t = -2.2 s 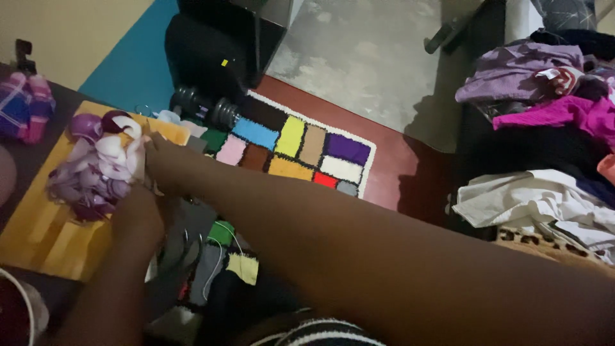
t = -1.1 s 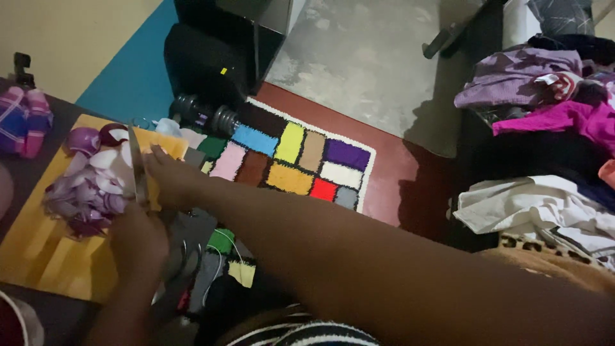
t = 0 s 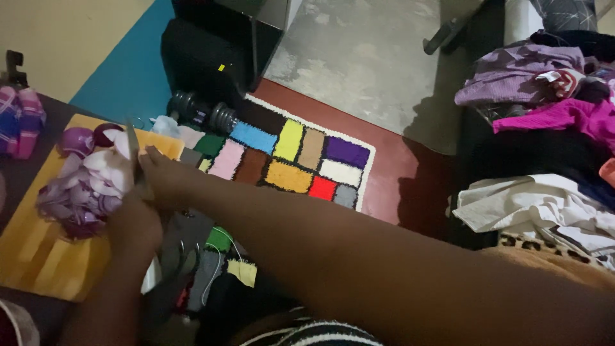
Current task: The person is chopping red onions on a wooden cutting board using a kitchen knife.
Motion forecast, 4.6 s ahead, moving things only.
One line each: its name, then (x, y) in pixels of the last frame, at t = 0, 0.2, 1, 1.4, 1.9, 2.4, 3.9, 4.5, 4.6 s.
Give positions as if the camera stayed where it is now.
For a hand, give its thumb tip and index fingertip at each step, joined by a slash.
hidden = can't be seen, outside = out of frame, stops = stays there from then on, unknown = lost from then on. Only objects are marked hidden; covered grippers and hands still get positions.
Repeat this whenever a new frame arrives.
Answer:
kitchen knife: (135, 159) (137, 166) (139, 177) (141, 182) (125, 174) (127, 166) (145, 177) (133, 164) (133, 164)
left hand: (145, 203)/(147, 204) (138, 208)/(142, 219) (146, 216)/(145, 216) (138, 210)/(148, 226) (136, 212)/(134, 216) (144, 215)/(137, 215) (132, 211)/(139, 224) (141, 210)/(140, 212) (146, 211)/(144, 212)
right hand: (136, 196)/(142, 152) (142, 208)/(140, 151) (146, 193)/(142, 150) (155, 203)/(140, 148) (156, 215)/(141, 150) (158, 214)/(141, 149) (155, 221)/(142, 145) (158, 215)/(139, 150) (154, 207)/(141, 151)

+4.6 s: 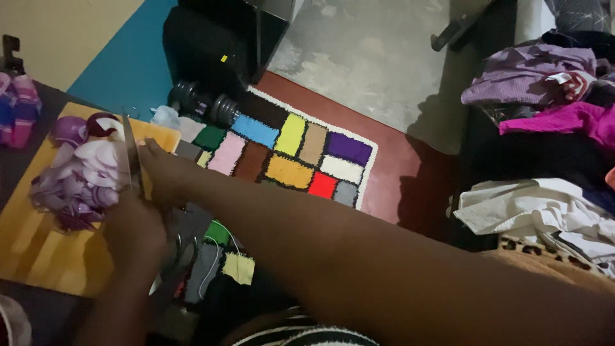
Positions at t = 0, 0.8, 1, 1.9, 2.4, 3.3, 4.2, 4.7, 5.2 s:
kitchen knife: (133, 156) (147, 166) (143, 168) (135, 154) (134, 149) (138, 171) (128, 175) (127, 169) (126, 163)
red onion half: (139, 147) (141, 147) (138, 147) (141, 147) (140, 148) (138, 146) (136, 154) (136, 157) (136, 160)
left hand: (145, 205)/(142, 205) (144, 206)/(147, 216) (156, 206)/(147, 218) (147, 206)/(147, 205) (157, 198)/(156, 182) (139, 207)/(139, 218) (133, 225)/(127, 228) (153, 220)/(143, 220) (141, 209)/(133, 205)
right hand: (153, 201)/(141, 143) (153, 202)/(143, 149) (155, 204)/(141, 143) (142, 195)/(144, 144) (147, 190)/(140, 148) (152, 207)/(140, 151) (142, 223)/(132, 158) (132, 223)/(142, 155) (155, 211)/(134, 157)

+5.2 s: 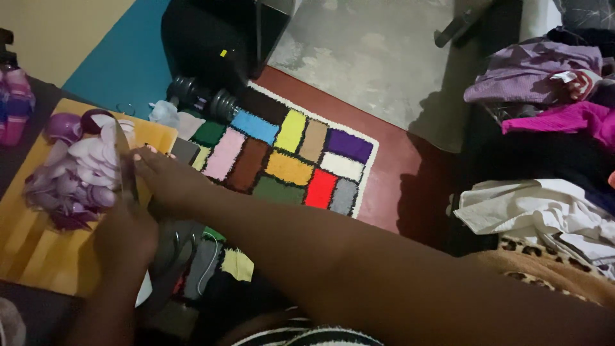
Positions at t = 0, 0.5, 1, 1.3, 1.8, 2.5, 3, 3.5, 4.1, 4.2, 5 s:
kitchen knife: (126, 161) (134, 167) (129, 158) (131, 157) (128, 163) (132, 160) (126, 158) (133, 160) (138, 167) (136, 168) (133, 164)
left hand: (141, 208)/(133, 204) (155, 214)/(145, 219) (146, 201)/(141, 205) (150, 178)/(136, 188) (140, 216)/(132, 221) (155, 208)/(143, 219) (145, 213)/(138, 210) (154, 211)/(146, 218) (155, 213)/(144, 224) (145, 222)/(139, 223) (163, 218)/(147, 222)
right hand: (155, 210)/(133, 155) (149, 184)/(140, 150) (149, 193)/(140, 154) (144, 185)/(140, 156) (147, 206)/(140, 157) (149, 199)/(139, 158) (155, 210)/(136, 157) (146, 205)/(142, 157) (153, 203)/(141, 155) (150, 208)/(139, 154) (144, 207)/(141, 158)

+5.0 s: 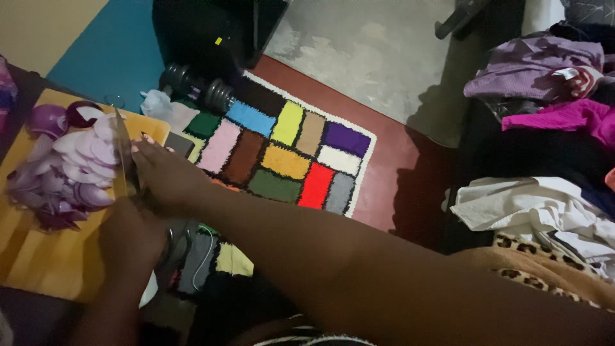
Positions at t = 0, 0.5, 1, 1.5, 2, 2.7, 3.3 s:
left hand: (157, 210)/(140, 214) (146, 207)/(140, 215) (151, 200)/(132, 210) (152, 207)/(137, 212) (150, 204)/(144, 214) (148, 201)/(142, 209) (143, 210)/(134, 211)
right hand: (137, 199)/(134, 147) (142, 180)/(134, 145) (136, 201)/(131, 140) (140, 188)/(134, 144) (150, 185)/(141, 143) (141, 165)/(141, 138) (143, 189)/(136, 143)

